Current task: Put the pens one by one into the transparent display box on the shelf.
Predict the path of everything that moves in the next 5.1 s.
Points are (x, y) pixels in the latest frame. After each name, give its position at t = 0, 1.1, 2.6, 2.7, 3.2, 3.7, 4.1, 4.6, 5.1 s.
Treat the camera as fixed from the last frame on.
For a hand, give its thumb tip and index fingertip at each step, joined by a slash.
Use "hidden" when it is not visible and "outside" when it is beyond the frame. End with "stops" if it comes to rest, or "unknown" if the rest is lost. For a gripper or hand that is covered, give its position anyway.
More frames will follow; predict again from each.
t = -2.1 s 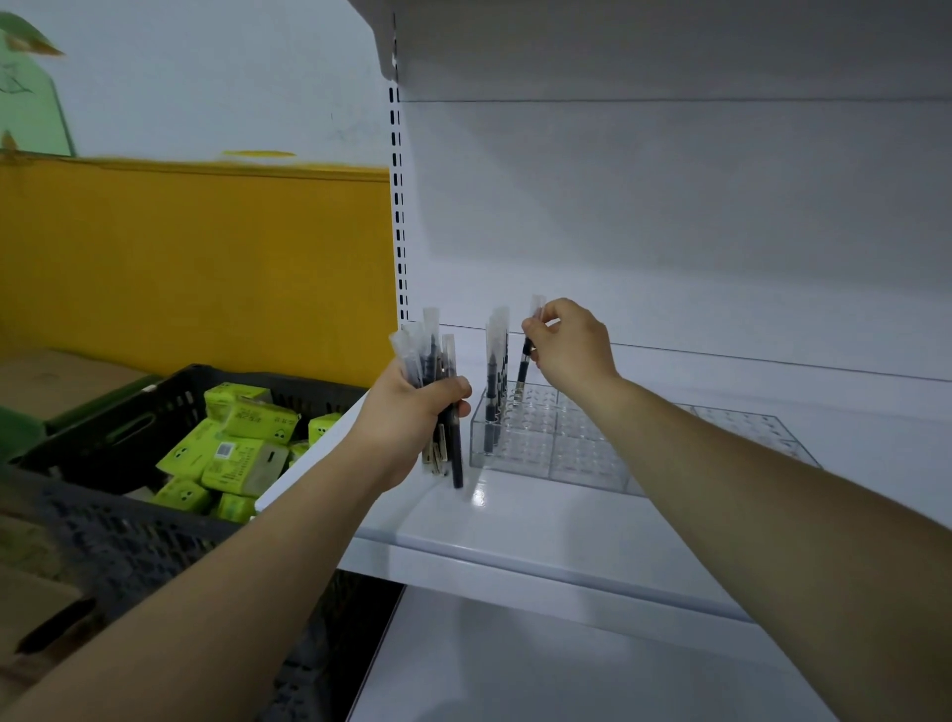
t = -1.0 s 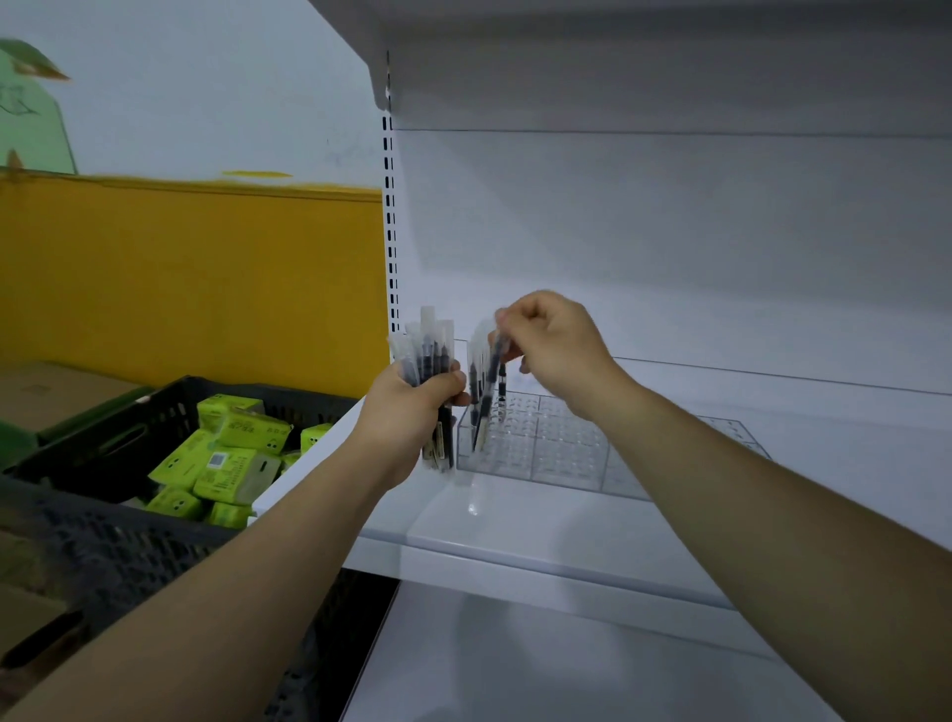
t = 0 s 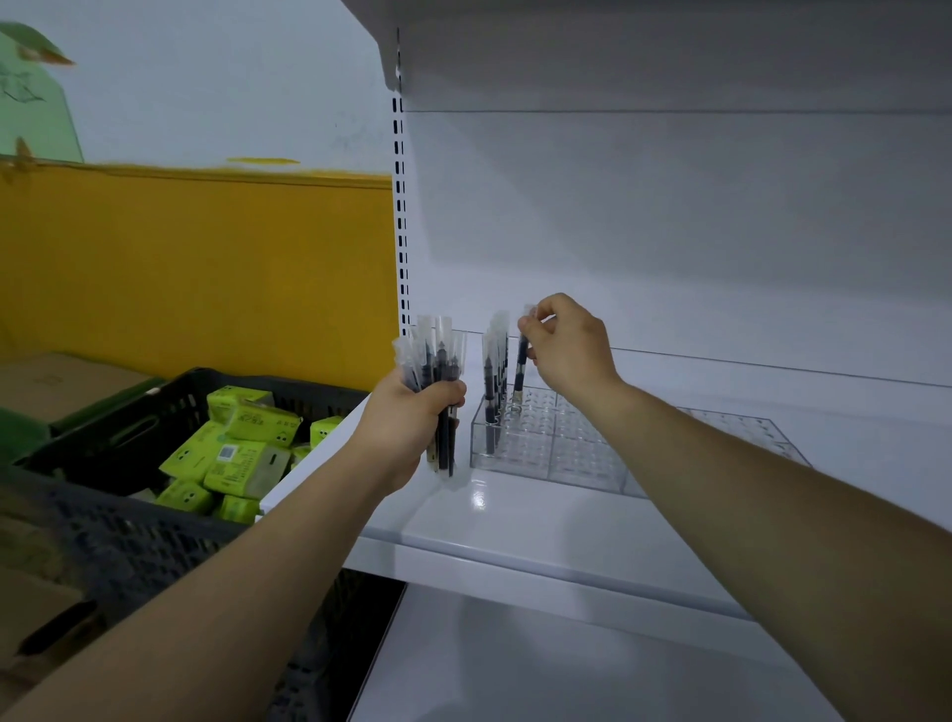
small bunch of black pens: (439, 393) (436, 389) (460, 392) (466, 394) (433, 392) (438, 402) (456, 398) (428, 398) (437, 405)
black pen with clear cap: hidden hidden (487, 375) (494, 377) (536, 359) (515, 382) hidden hidden hidden
black pen with clear cap: hidden hidden hidden hidden hidden hidden (484, 385) (534, 358) (516, 381)
left hand: (459, 382)/(459, 370) (456, 368)/(462, 367) (483, 377)/(488, 369) (488, 380)/(498, 369) (447, 377)/(455, 363) (454, 383)/(457, 367) (483, 383)/(489, 374) (453, 367)/(453, 372) (450, 389)/(464, 377)
right hand: (523, 315)/(530, 322) (570, 277)/(562, 281) (494, 325)/(495, 338) (495, 330)/(504, 354) (551, 307)/(550, 314) (509, 339)/(515, 351) (490, 328)/(490, 349) (554, 296)/(547, 319) (519, 328)/(526, 339)

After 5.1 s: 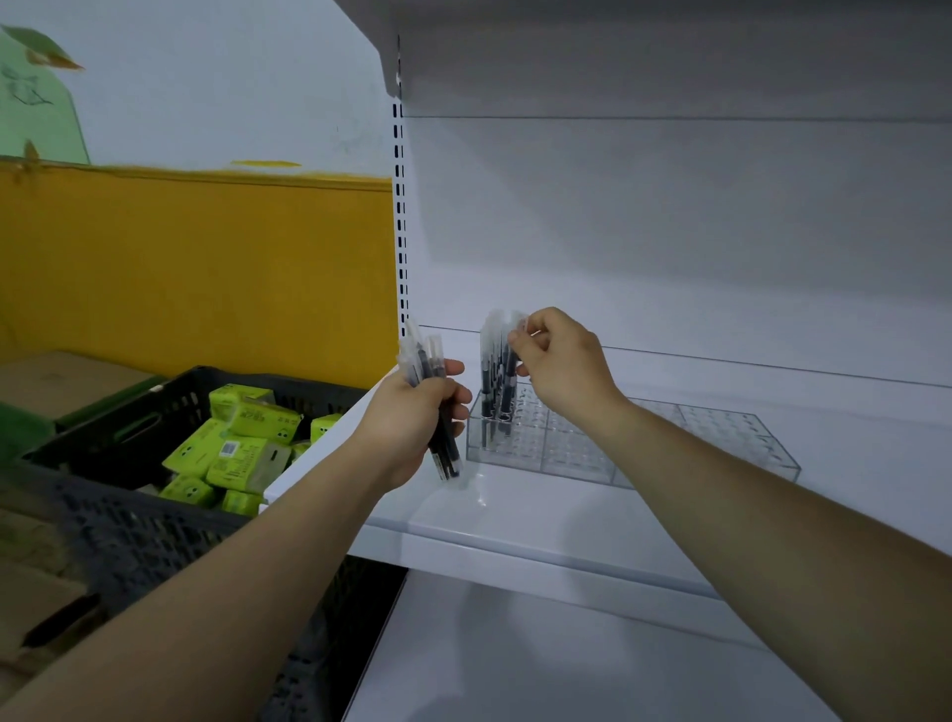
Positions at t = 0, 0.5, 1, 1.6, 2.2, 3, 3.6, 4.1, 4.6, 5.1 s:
small bunch of black pens: (434, 399) (448, 395) (422, 393) (436, 399) (437, 407) (456, 416) (462, 415) (463, 417) hidden hidden
black pen with clear cap: hidden (462, 393) (523, 351) (512, 378) hidden hidden hidden hidden hidden hidden
black pen with clear cap: hidden hidden hidden hidden (464, 382) (567, 335) (535, 356) stops
black pen with clear cap: hidden hidden hidden hidden hidden hidden (466, 414) (473, 409) (546, 362) (553, 339)
left hand: (447, 384)/(460, 372) (465, 374)/(475, 367) (442, 364)/(456, 359) (456, 377)/(459, 355) (456, 377)/(479, 372) (479, 392)/(472, 384) (483, 390)/(501, 374) (478, 384)/(483, 375) (483, 364)/(502, 369) (470, 390)/(489, 374)
right hand: (514, 326)/(520, 336) (507, 319)/(507, 326) (547, 278)/(539, 297) (516, 325)/(512, 328) (512, 328)/(521, 333) (577, 283)/(578, 290) (536, 319)/(536, 322) (536, 326)/(544, 321) (560, 289)/(553, 315) (573, 280)/(565, 286)

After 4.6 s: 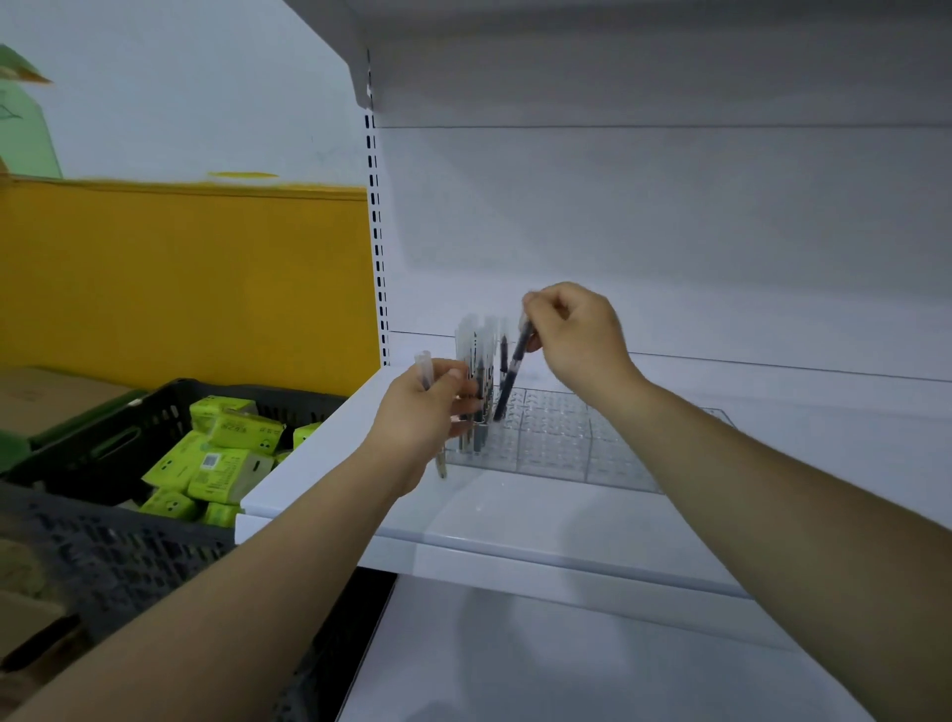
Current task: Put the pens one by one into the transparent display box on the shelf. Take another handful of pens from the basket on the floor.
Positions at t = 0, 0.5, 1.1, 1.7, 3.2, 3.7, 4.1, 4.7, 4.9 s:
black pen with clear cap: (515, 365) (524, 342) (505, 364) (499, 370) hidden hidden hidden hidden hidden
black pen with clear cap: (433, 415) (440, 413) (428, 401) (457, 404) (505, 369) (502, 378) hidden hidden hidden
left hand: (454, 369)/(472, 372) (443, 394)/(460, 378) (422, 389)/(438, 370) (460, 393)/(463, 377) (482, 519)/(466, 466) (479, 516)/(466, 463) (401, 551)/(370, 495) outside outside
right hand: (527, 293)/(520, 319) (541, 284)/(534, 290) (512, 318)/(507, 319) (492, 313)/(493, 343) (506, 326)/(511, 325) (498, 339)/(510, 345) (439, 355)/(449, 343) outside/(115, 713) outside

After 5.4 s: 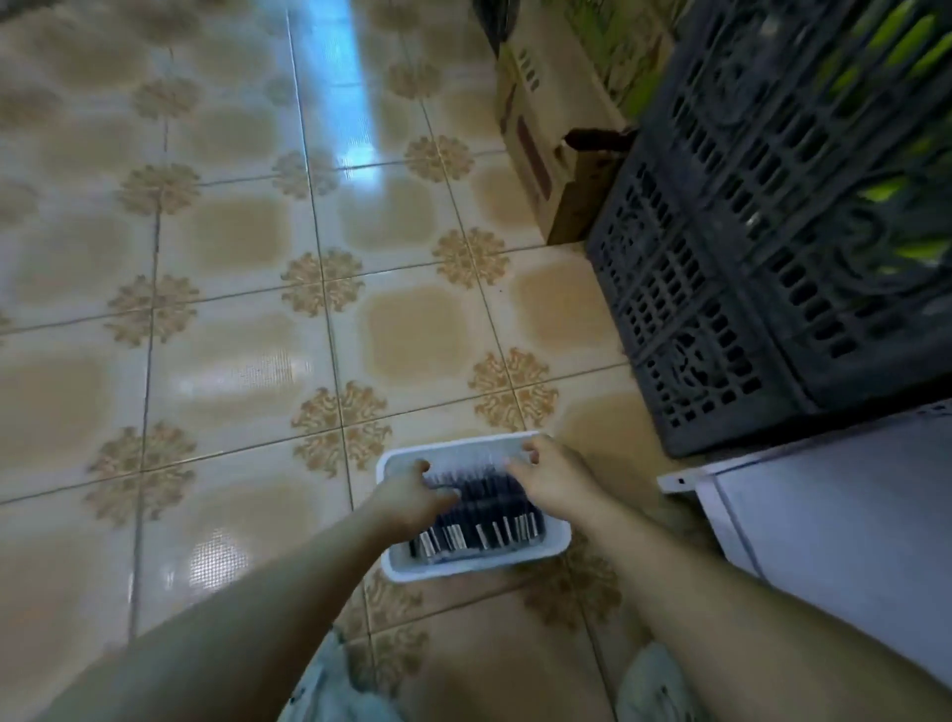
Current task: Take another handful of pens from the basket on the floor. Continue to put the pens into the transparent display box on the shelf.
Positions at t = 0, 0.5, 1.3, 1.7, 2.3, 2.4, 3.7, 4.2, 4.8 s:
large bunch of black pens: hidden (458, 500) (466, 499) (464, 499) (472, 488) (479, 479) hidden hidden hidden
left hand: (453, 488)/(430, 461) (460, 507)/(396, 487) (477, 502)/(458, 491) (459, 505)/(448, 490) (469, 496)/(479, 476) (479, 484)/(488, 460) unknown
right hand: (503, 453)/(522, 431) (479, 493)/(513, 462) (473, 484)/(495, 470) (479, 482)/(495, 464) (478, 466)/(476, 453) (483, 455)/(481, 445) unknown

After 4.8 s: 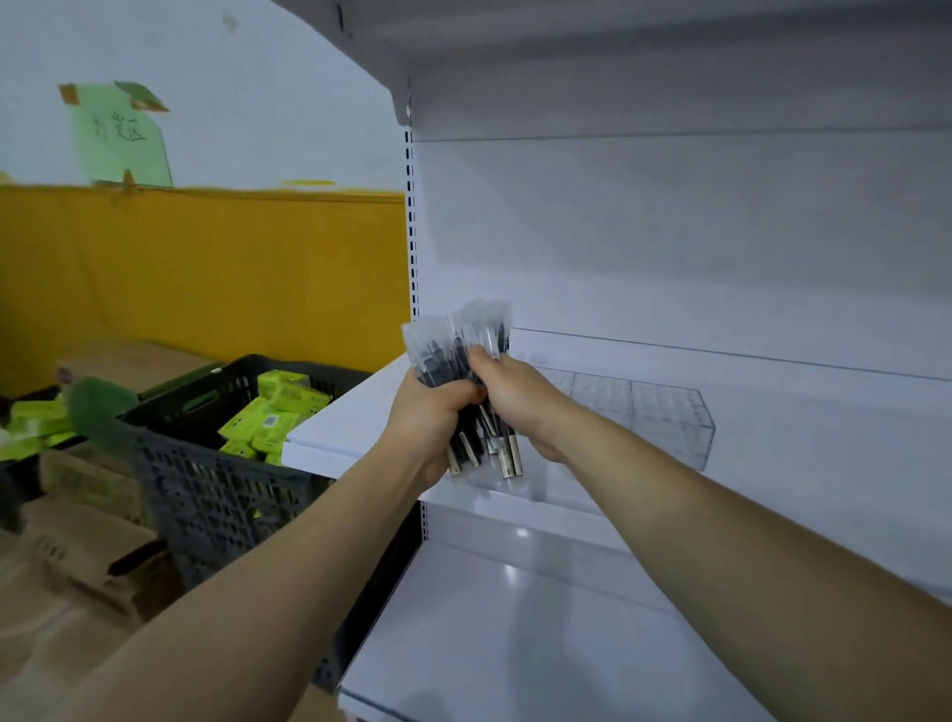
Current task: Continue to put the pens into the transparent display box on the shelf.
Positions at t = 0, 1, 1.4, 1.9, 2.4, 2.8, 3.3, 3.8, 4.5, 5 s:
large bunch of black pens: (464, 397) (421, 380) (425, 380) (427, 374) (430, 376) (431, 376) (436, 376) (437, 377) (435, 373) (433, 368)
black pen with clear cap: hidden (504, 325) (498, 333) (492, 347) (492, 349) (489, 351) hidden hidden hidden hidden
black pen with clear cap: hidden (546, 321) (532, 309) (519, 309) (518, 311) (523, 309) (500, 330) (499, 350) hidden hidden
left hand: (479, 396)/(488, 362) (448, 385)/(438, 359) (451, 388)/(440, 356) (454, 380)/(442, 350) (458, 382)/(447, 352) (456, 383)/(448, 353) (461, 384)/(452, 350) (462, 382)/(453, 351) (460, 378)/(458, 351) (456, 372)/(455, 336)
right hand: (468, 343)/(454, 364) (528, 274)/(521, 286) (513, 292)/(509, 296) (497, 308)/(509, 308) (501, 312)/(511, 314) (494, 298)/(516, 304) (503, 293)/(503, 280) (501, 316)/(511, 299) (482, 319)/(483, 323) (466, 321)/(465, 344)

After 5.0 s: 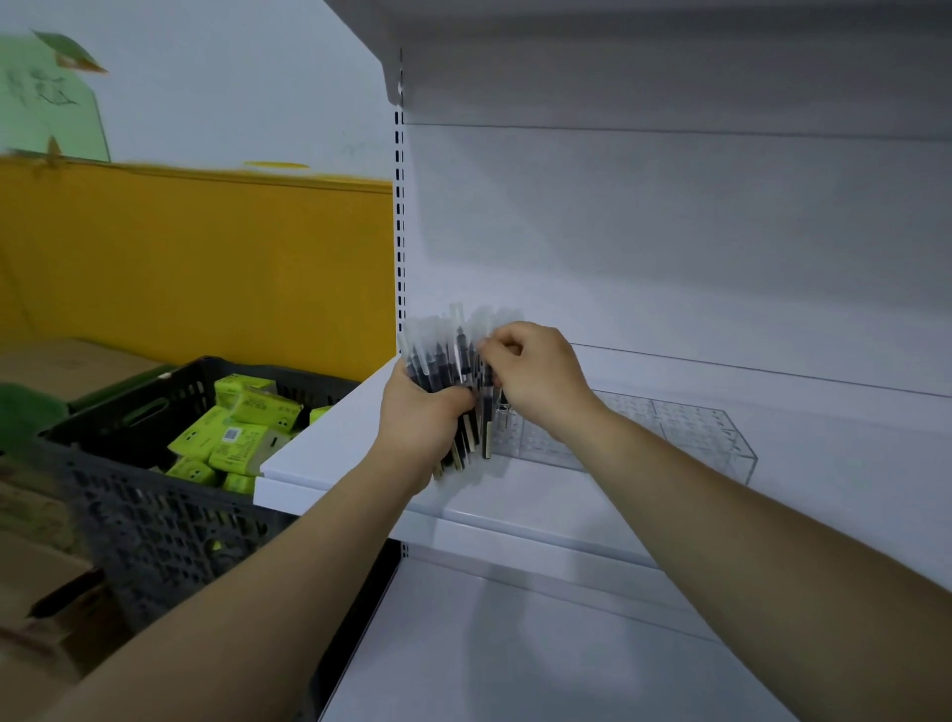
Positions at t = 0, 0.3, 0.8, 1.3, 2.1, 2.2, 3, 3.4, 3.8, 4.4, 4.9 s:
large bunch of black pens: (443, 392) (428, 397) (434, 400) (438, 402) (465, 390) (457, 393) stops
black pen with clear cap: (486, 393) (522, 345) (520, 349) (508, 372) hidden hidden hidden hidden hidden hidden hidden
black pen with clear cap: hidden hidden hidden hidden (525, 363) (562, 325) (548, 327) (532, 351) stops
left hand: (470, 397)/(470, 355) (461, 396)/(442, 363) (466, 398)/(452, 370) (469, 399)/(460, 374) (501, 392)/(499, 360) (492, 391)/(486, 365) (480, 407)/(491, 383) (495, 399)/(497, 373) (494, 393)/(501, 378) (486, 393)/(494, 387) (483, 403)/(489, 396)
right hand: (482, 337)/(482, 364) (539, 300)/(535, 301) (534, 304)/(529, 307) (512, 331)/(520, 329) (528, 322)/(526, 340) (570, 292)/(564, 306) (556, 303)/(554, 298) (531, 333)/(532, 333) (537, 312)/(537, 334) (569, 288)/(571, 303) (559, 292)/(562, 303)

